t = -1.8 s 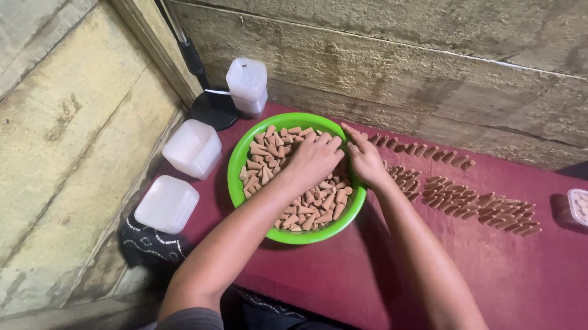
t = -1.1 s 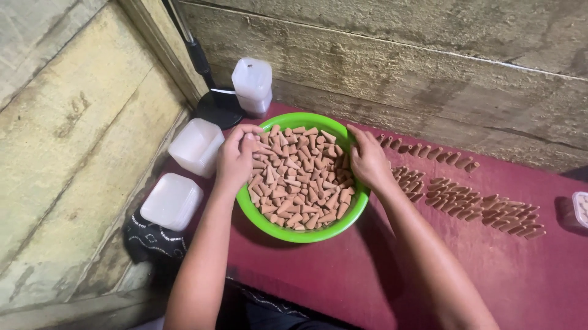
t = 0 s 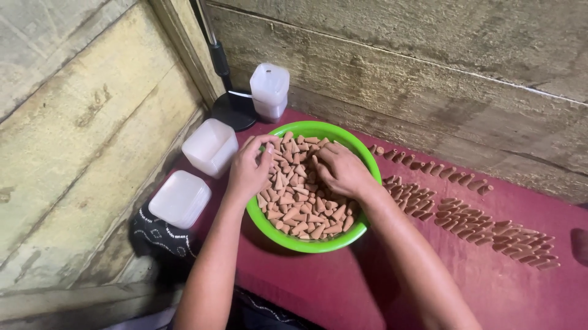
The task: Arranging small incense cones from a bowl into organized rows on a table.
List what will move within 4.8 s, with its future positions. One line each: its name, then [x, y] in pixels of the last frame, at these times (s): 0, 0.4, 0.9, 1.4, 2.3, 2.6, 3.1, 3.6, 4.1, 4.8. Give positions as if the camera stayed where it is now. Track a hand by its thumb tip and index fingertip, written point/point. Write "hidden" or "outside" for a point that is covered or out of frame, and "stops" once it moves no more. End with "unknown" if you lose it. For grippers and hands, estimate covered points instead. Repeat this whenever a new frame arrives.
right hand: [318, 168]/[320, 164] [323, 170]/[328, 158] [296, 211]/[294, 173] [323, 216]/[318, 209] [328, 174]/[323, 178] [314, 176]/[308, 162] [310, 170]/[311, 158] [289, 218]/[280, 197] [296, 182]/[294, 179] [311, 188]/[306, 179]

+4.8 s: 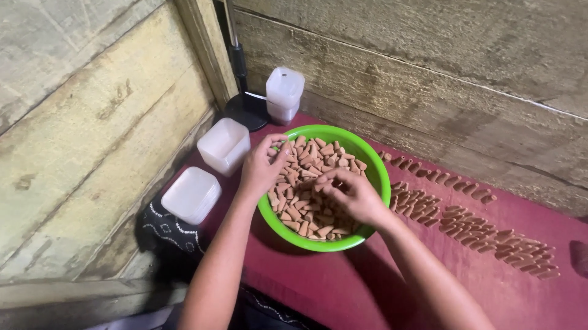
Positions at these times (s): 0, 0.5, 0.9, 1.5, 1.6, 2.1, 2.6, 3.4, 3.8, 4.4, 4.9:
brown incense cone: [284, 143] [297, 168] [287, 176] [354, 259] [385, 277] [401, 228] [394, 214] [394, 211] [392, 210] [391, 212] [395, 215]
small bunch of brown incense cones: [322, 183] [354, 215] [346, 220] [401, 234] [410, 237] [427, 226] [411, 226] [403, 212] [400, 211] [401, 210] [406, 217]
left hand: [287, 150]/[287, 139] [297, 175]/[298, 165] [287, 180]/[288, 172] [353, 264]/[357, 255] [381, 280]/[386, 274] [399, 231]/[405, 225] [395, 216]/[397, 209] [395, 212]/[397, 205] [395, 214]/[395, 205] [394, 219]/[393, 208] [391, 242]/[394, 214]
right hand: [324, 189]/[319, 181] [349, 221]/[353, 215] [342, 225]/[345, 221] [403, 240]/[400, 230] [410, 244]/[408, 233] [426, 230]/[426, 218] [409, 231]/[407, 222] [404, 221]/[402, 213] [399, 220]/[399, 212] [402, 220]/[402, 209] [414, 221]/[413, 222]

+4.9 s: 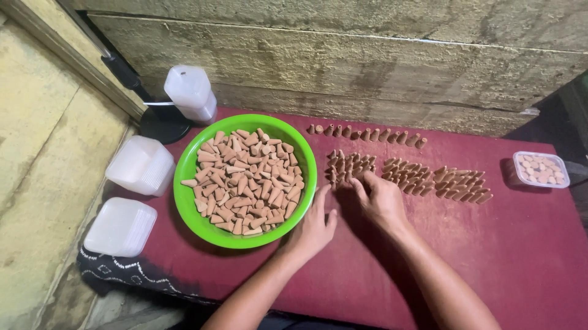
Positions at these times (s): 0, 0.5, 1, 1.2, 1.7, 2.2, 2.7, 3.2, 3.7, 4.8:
brown incense cone: hidden hidden hidden hidden hidden hidden hidden [184, 167] [191, 172] [197, 181]
left hand: [335, 212]/[331, 185] [257, 264]/[262, 254] [190, 208]/[187, 185] [189, 211]/[192, 187] [200, 217]/[197, 193] [203, 195]/[200, 176] [189, 184]/[189, 184] [187, 172]/[182, 165] [197, 175]/[190, 169] [202, 184]/[195, 180]
right hand: [352, 186]/[353, 187] [308, 203]/[310, 200] [224, 236]/[202, 218] [247, 191]/[226, 182] [272, 156]/[266, 149] [275, 153]/[272, 149] [275, 153]/[272, 151] [273, 154]/[269, 146] [231, 201]/[226, 173] [259, 153]/[249, 150]

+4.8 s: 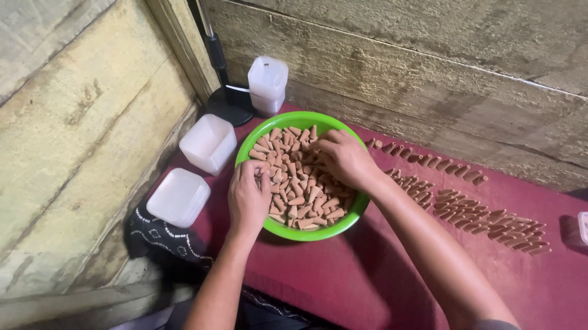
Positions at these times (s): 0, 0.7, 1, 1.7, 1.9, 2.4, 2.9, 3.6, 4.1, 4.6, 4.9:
small bunch of brown incense cones: hidden hidden hidden hidden hidden hidden hidden [333, 170] [320, 173] [324, 174] [326, 175]
right hand: [324, 156]/[316, 150] [321, 174]/[317, 132] [319, 174]/[312, 139] [309, 149]/[307, 133] [321, 195]/[306, 155] [314, 201]/[303, 164] [327, 205]/[322, 197] [333, 164]/[330, 166] [320, 182]/[322, 177] [320, 214]/[319, 206] [326, 214]/[320, 203]

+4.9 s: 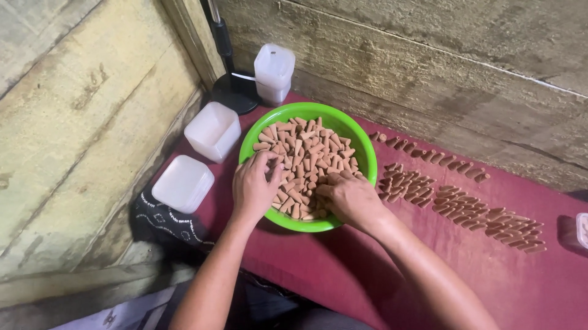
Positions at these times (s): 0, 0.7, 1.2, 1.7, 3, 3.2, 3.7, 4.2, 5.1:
brown incense cone: [278, 160] [282, 161] [284, 161] [282, 162] [420, 209] [422, 204] [413, 198] [413, 197] [398, 192]
small bunch of brown incense cones: [331, 170] [337, 173] [344, 171] [348, 170] [444, 220] [425, 203] [413, 199] stops
left hand: [282, 167]/[276, 159] [285, 167]/[278, 160] [286, 170]/[279, 161] [283, 168]/[280, 160] [411, 210]/[411, 205] [411, 204]/[410, 199] [404, 201]/[403, 197] [405, 202]/[405, 195] [318, 253]/[318, 259]
right hand: [328, 208]/[323, 196] [345, 175]/[339, 158] [336, 181]/[335, 168] [337, 181]/[340, 168] [423, 228]/[428, 221] [422, 210]/[423, 209] [410, 204]/[416, 205] [409, 207]/[417, 205] [381, 208]/[371, 208]

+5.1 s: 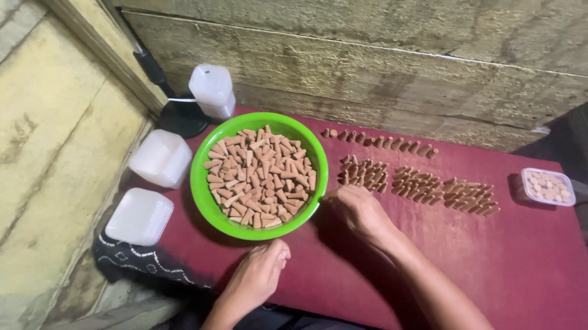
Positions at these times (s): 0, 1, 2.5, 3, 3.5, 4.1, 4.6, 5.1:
left hand: [281, 256]/[283, 262] [214, 206]/[214, 176] [215, 163]/[215, 159] [214, 163]/[215, 160] [205, 162]/[210, 158] [205, 162]/[209, 158] stops
right hand: [334, 200]/[326, 202] [251, 188]/[245, 169] [245, 228]/[241, 183] [259, 149]/[266, 145] [234, 200]/[224, 171] [264, 185]/[258, 165] [237, 205]/[233, 168] [276, 195]/[265, 169]

